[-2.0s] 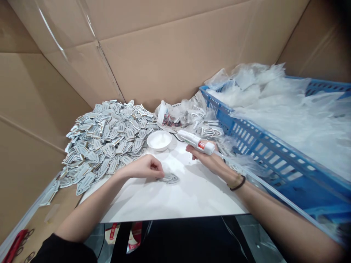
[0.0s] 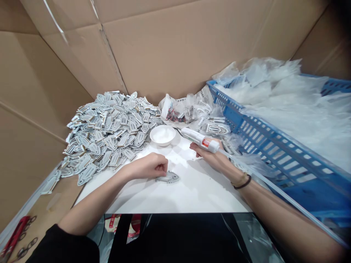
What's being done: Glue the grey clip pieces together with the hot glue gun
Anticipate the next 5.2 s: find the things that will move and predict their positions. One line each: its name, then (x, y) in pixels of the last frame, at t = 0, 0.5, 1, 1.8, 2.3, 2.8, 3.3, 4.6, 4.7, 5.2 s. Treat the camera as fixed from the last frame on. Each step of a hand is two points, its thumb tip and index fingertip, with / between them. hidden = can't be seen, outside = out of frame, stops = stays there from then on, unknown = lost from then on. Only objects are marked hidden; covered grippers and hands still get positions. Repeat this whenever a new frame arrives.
white hot glue gun: (201, 140) (201, 140) (195, 150) (192, 156) (193, 155) (198, 148) (201, 143) (193, 153) stops
grey pointed clip piece: (169, 177) (170, 167) (165, 148) (165, 149) (165, 148) (163, 145) (164, 147) (163, 153) stops
left hand: (166, 175)/(163, 176) (172, 174)/(167, 171) (171, 147)/(167, 150) (172, 150)/(165, 153) (172, 149)/(167, 151) (168, 146)/(165, 149) (162, 148)/(164, 147) (167, 145)/(167, 148) (167, 146)/(167, 148) (169, 149)/(168, 151)
right hand: (189, 144)/(196, 150) (190, 144)/(196, 151) (185, 154)/(193, 161) (188, 158)/(197, 166) (186, 157)/(196, 165) (186, 154)/(191, 161) (188, 149)/(192, 155) (183, 158)/(195, 165) stops

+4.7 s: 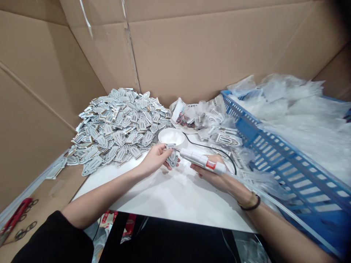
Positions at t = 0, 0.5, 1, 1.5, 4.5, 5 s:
white hot glue gun: (202, 161) (203, 162) (203, 162) (203, 161) (233, 137) (228, 139)
small clear plastic bag: hidden hidden hidden hidden (202, 139) (187, 172)
left hand: (177, 149)/(176, 152) (179, 152)/(177, 154) (177, 153)/(178, 154) (177, 152)/(178, 154) (199, 134)/(190, 139) (196, 190)/(192, 185)
right hand: (192, 165)/(203, 173) (193, 165)/(206, 173) (194, 165)/(208, 174) (194, 164)/(207, 174) (220, 137)/(217, 148) (216, 140)/(213, 149)

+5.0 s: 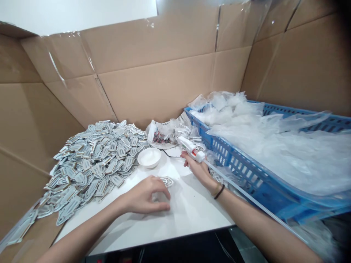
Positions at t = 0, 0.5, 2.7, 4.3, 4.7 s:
white hot glue gun: (191, 149) (189, 151) (166, 166) (186, 155) (195, 150)
grey pointed clip piece: (165, 183) (162, 188) (152, 188) stops
small clear plastic bag: (163, 187) (167, 190) (220, 150) hidden hidden
left hand: (171, 202)/(169, 198) (161, 179)/(157, 183) (211, 152)/(211, 150) (185, 136)/(182, 137) (175, 146)/(177, 141)
right hand: (183, 152)/(184, 160) (180, 155)/(183, 162) (172, 171)/(172, 170) (183, 159)/(186, 161) (185, 149)/(186, 159)

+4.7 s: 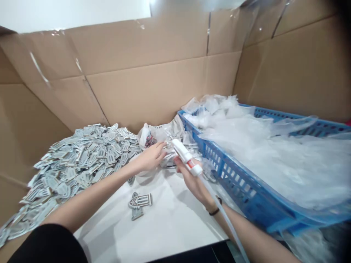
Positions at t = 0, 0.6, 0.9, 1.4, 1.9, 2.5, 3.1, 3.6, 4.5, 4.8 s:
white hot glue gun: (186, 157) (174, 165) stops
grey pointed clip piece: (141, 201) (142, 196) (137, 189) (142, 200) (142, 193) (142, 193) (142, 193) (142, 193) (146, 190) (137, 183)
left hand: (167, 152)/(169, 147) (148, 195)/(146, 191) (146, 188)/(149, 187) (153, 201)/(150, 201) (144, 170)/(145, 170) (142, 164)/(142, 160) (138, 159)/(141, 162) (154, 190)/(154, 194) (155, 194)/(154, 188) (154, 179)/(149, 179)
right hand: (175, 157)/(177, 167) (160, 170)/(165, 177) (163, 169)/(165, 177) (163, 170)/(166, 176) (163, 170)/(167, 177) (164, 169)/(167, 176) stops

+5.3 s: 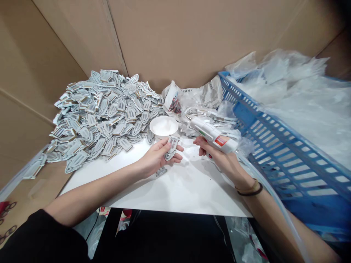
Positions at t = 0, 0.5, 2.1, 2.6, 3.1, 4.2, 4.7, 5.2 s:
white hot glue gun: (214, 135) (208, 141) (199, 148) (201, 148) (198, 149) (212, 143) (207, 147) (202, 152)
grey pointed clip piece: (172, 148) (168, 145) (164, 144) (166, 143) (165, 143) (161, 135) (161, 139) (165, 143)
left hand: (174, 143)/(178, 146) (173, 141)/(171, 142) (172, 142)/(170, 140) (172, 143)/(171, 140) (169, 142)/(169, 141) (165, 135)/(163, 137) (169, 137)/(166, 142) (170, 143)/(167, 148)
right hand: (195, 138)/(196, 146) (191, 144)/(194, 152) (189, 152)/(199, 162) (191, 153)/(205, 160) (190, 152)/(201, 162) (193, 144)/(196, 150) unknown

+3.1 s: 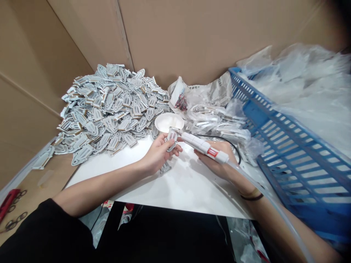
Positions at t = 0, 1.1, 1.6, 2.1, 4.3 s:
white hot glue gun: (205, 148) (220, 141) (214, 146) (208, 151) (216, 144)
grey pointed clip piece: (172, 140) (169, 131) (170, 135) (174, 139) (123, 113)
left hand: (175, 139)/(175, 138) (171, 132)/(169, 133) (175, 134)/(171, 138) (176, 140)/(172, 145) (125, 110)/(121, 114)
right hand: (195, 150)/(207, 161) (200, 142)/(202, 148) unknown

